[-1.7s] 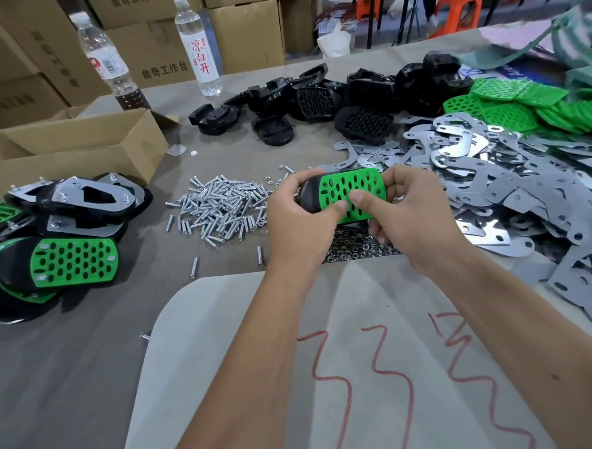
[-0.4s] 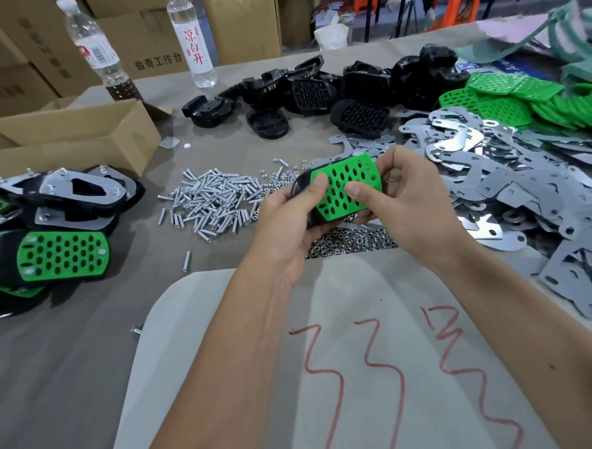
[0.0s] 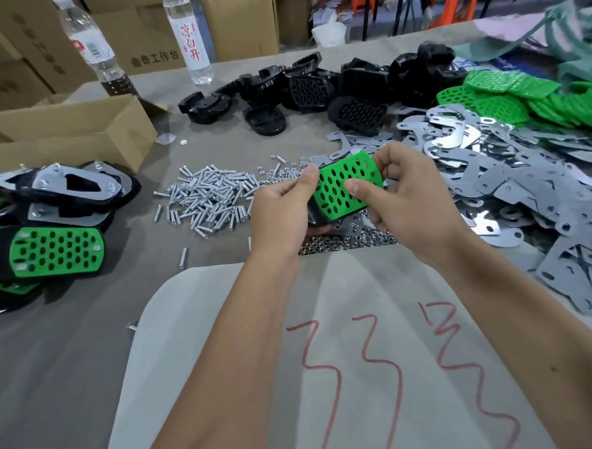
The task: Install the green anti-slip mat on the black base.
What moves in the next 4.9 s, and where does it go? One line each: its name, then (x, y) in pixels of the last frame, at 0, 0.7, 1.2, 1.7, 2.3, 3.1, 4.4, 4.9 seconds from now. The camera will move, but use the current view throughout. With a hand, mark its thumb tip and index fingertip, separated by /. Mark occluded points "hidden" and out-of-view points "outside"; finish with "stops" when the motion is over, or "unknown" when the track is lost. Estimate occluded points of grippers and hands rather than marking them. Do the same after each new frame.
green perforated anti-slip mat: (346, 185) (349, 180) (346, 162) (355, 170) (355, 172) (349, 168) (339, 181) (339, 202)
black plastic base: (337, 190) (339, 182) (337, 166) (348, 173) (344, 174) (338, 170) (331, 182) (334, 206)
left hand: (316, 168)/(328, 188) (340, 199)/(332, 184) (336, 190)/(331, 172) (346, 196)/(342, 186) (336, 186)/(335, 182) (335, 173)/(330, 164) (320, 159)/(329, 167) (339, 161)/(335, 185)
right hand: (347, 181)/(368, 179) (350, 178)/(372, 178) (378, 155)/(349, 163) (384, 145)/(349, 158) (352, 178)/(346, 170) (350, 193)/(344, 164) (350, 175)/(335, 171) (349, 171)/(337, 175)

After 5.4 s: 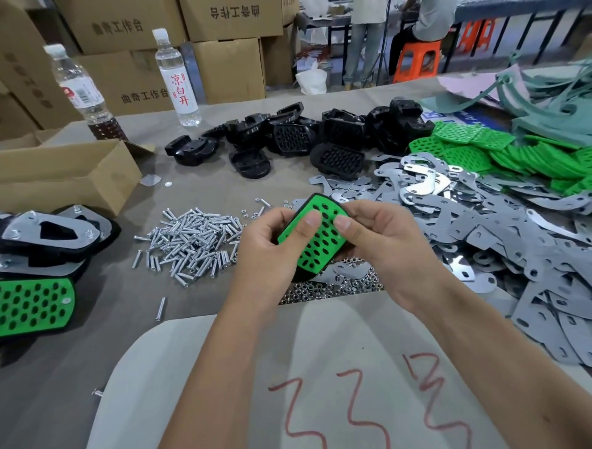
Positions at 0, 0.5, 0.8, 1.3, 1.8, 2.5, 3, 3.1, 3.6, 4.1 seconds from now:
green perforated anti-slip mat: (315, 233) (322, 230) (319, 225) (323, 225) (341, 232) (347, 246) (337, 252) (333, 252) (318, 233) (322, 231)
black plastic base: (312, 239) (317, 236) (311, 229) (315, 228) (332, 232) (339, 240) (333, 243) (329, 243) (317, 223) (321, 222)
left hand: (321, 219)/(317, 226) (329, 247)/(321, 229) (303, 224)/(301, 221) (301, 230)/(307, 224) (306, 228)/(314, 220) (321, 233)/(324, 224) (315, 234)/(321, 228) (312, 231)/(315, 228) (299, 219)/(299, 213) (313, 237)/(308, 222)
right hand: (334, 220)/(323, 216) (346, 212)/(335, 222) (342, 222)/(325, 218) (345, 218)/(322, 215) (343, 215)/(330, 217) (345, 210)/(355, 231) (346, 223)/(328, 227) (344, 224)/(329, 224) (329, 234)/(327, 209) (336, 232)/(328, 206)

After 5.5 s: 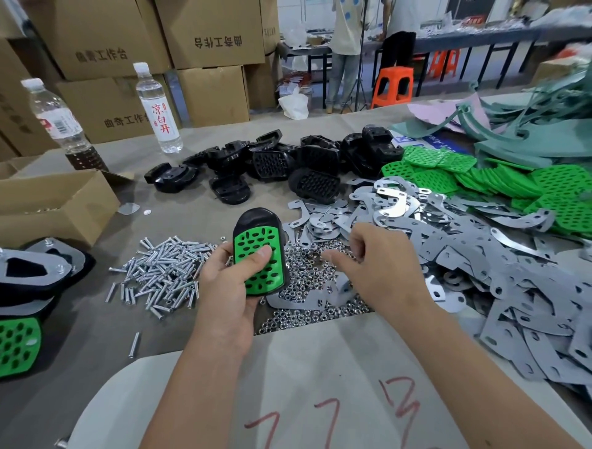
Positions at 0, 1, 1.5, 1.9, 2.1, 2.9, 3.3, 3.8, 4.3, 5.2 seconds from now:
green perforated anti-slip mat: (258, 260) (253, 269) (270, 267) (239, 257) (161, 261) (175, 261) (262, 265) (278, 267) (284, 257) (285, 260)
black plastic base: (259, 252) (253, 260) (269, 259) (236, 249) (153, 256) (170, 256) (261, 257) (275, 258) (278, 248) (282, 249)
silver screw: hidden hidden hidden hidden hidden (273, 224) (283, 235) (295, 247) hidden hidden
left hand: (271, 253)/(262, 239) (268, 242)/(250, 247) (276, 254)/(257, 248) (239, 244)/(215, 248) (152, 249)/(125, 267) (170, 246)/(146, 260) (270, 250)/(249, 245) (287, 256)/(260, 246) (298, 256)/(270, 246) (297, 254)/(272, 242)
right hand: (321, 251)/(360, 259) (303, 275)/(319, 266) (316, 260)/(331, 248) (300, 264)/(306, 249) (234, 303)/(228, 275) (274, 228)/(266, 237) (308, 231)/(310, 263) (305, 241)/(326, 266) (304, 235)/(324, 264) (302, 231)/(316, 267)

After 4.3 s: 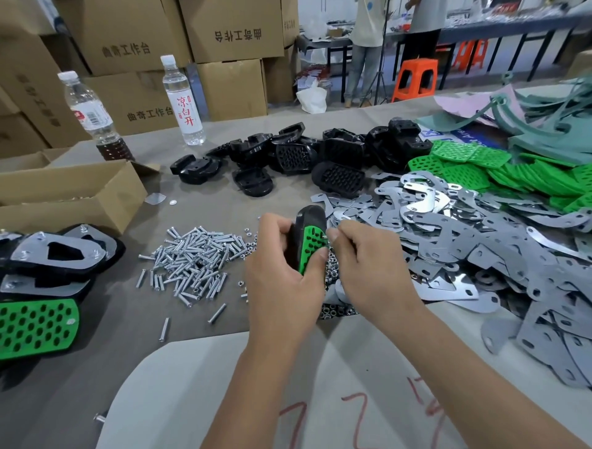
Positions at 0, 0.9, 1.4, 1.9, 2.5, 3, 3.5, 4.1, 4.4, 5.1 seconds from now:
green perforated anti-slip mat: (313, 249) (313, 253) (273, 260) (273, 250) (283, 238) (293, 234) (294, 237) (297, 237) (300, 232) (325, 214)
black plastic base: (307, 240) (310, 242) (271, 251) (271, 242) (279, 231) (288, 227) (289, 231) (292, 230) (295, 227) (320, 208)
silver screw: hidden hidden hidden (279, 222) (284, 210) (291, 205) (293, 210) (295, 207) (296, 204) (324, 186)
silver screw: hidden hidden (322, 252) (319, 251) (303, 258) hidden hidden hidden hidden hidden
left hand: (326, 249)/(300, 237) (325, 246)/(301, 234) (290, 216)/(264, 238) (270, 225)/(258, 235) (275, 232)/(257, 229) (284, 231)/(267, 231) (286, 234)/(267, 234) (292, 229)/(269, 233) (297, 228)/(272, 232) (313, 227)/(302, 235)
right hand: (332, 228)/(353, 258) (330, 223)/(344, 261) (330, 242)/(326, 237) (328, 240)/(325, 240) (312, 256)/(314, 260) (308, 249)/(306, 262) (309, 258)/(312, 268) (313, 253)/(324, 269) (313, 250)/(312, 260) (338, 228)/(332, 225)

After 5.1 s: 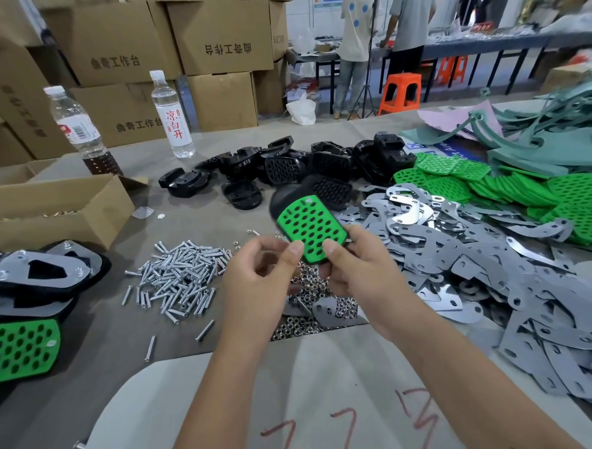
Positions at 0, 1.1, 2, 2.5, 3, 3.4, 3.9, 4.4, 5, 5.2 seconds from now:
green perforated anti-slip mat: (313, 228) (311, 244) (300, 250) (295, 247) (290, 253) (287, 252) hidden hidden hidden hidden
black plastic base: (307, 222) (307, 240) (296, 246) (288, 243) (283, 248) (280, 248) (255, 259) (236, 257) (266, 261) (269, 261)
silver screw: (311, 201) (305, 220) (292, 225) (284, 220) (282, 227) (276, 226) (235, 243) (211, 247) (246, 245) (250, 244)
silver screw: hidden hidden hidden hidden hidden hidden (275, 267) (253, 282) (276, 291) (279, 292)
silver screw: hidden (259, 245) (267, 246) hidden hidden hidden (259, 236) (241, 233) (278, 238) (282, 240)
left hand: (300, 241)/(290, 250) (257, 251)/(250, 239) (274, 244)/(265, 235) (267, 239)/(271, 238) (264, 247)/(259, 239) (258, 243)/(261, 242) (261, 247)/(269, 245) (250, 253)/(241, 234) (280, 260)/(271, 240) (284, 262)/(275, 239)
right hand: (325, 242)/(320, 239) (324, 250)/(321, 246) (312, 259)/(313, 253) (310, 258)/(309, 251) (305, 263)/(303, 255) (302, 260)/(301, 254) (286, 280)/(280, 260) (312, 277)/(320, 274) (328, 254)/(328, 248) (325, 252)/(324, 244)

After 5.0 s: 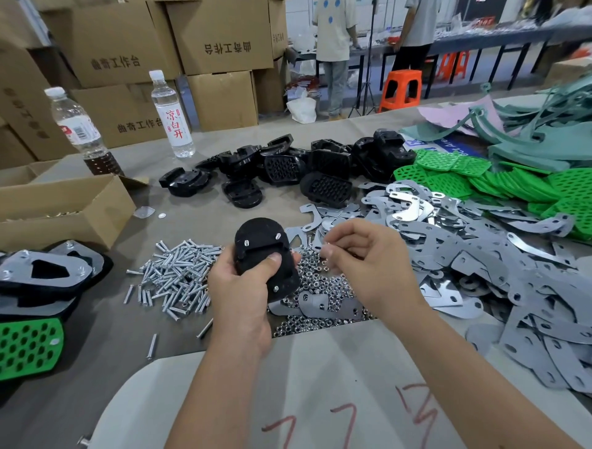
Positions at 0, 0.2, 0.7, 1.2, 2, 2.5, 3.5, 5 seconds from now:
black plastic base: (265, 258) (269, 259) (288, 263) (289, 260) (259, 257) (287, 259) (480, 271) (289, 253)
silver screw: (246, 243) (250, 242) (272, 247) (270, 246) (237, 246) (266, 245) (460, 248) hidden
silver screw: (276, 289) (278, 290) (295, 299) (296, 295) (271, 287) (294, 294) (490, 310) hidden
silver screw: (278, 236) (281, 238) (303, 245) (300, 240) (266, 234) (297, 239) (501, 250) hidden
U-shaped metal plate: hidden hidden hidden hidden hidden hidden (580, 274) (312, 257)
left hand: (280, 257)/(270, 238) (284, 259)/(275, 237) (302, 265)/(296, 238) (303, 262)/(293, 237) (274, 255)/(263, 237) (300, 260)/(291, 238) (493, 279)/(495, 252) (295, 252)/(299, 233)
right hand: (327, 251)/(327, 245) (325, 249)/(324, 242) (343, 247)/(346, 242) (409, 236)/(407, 218) (344, 229)/(348, 252) (413, 218)/(432, 206) (586, 260)/outside (318, 242)/(313, 262)

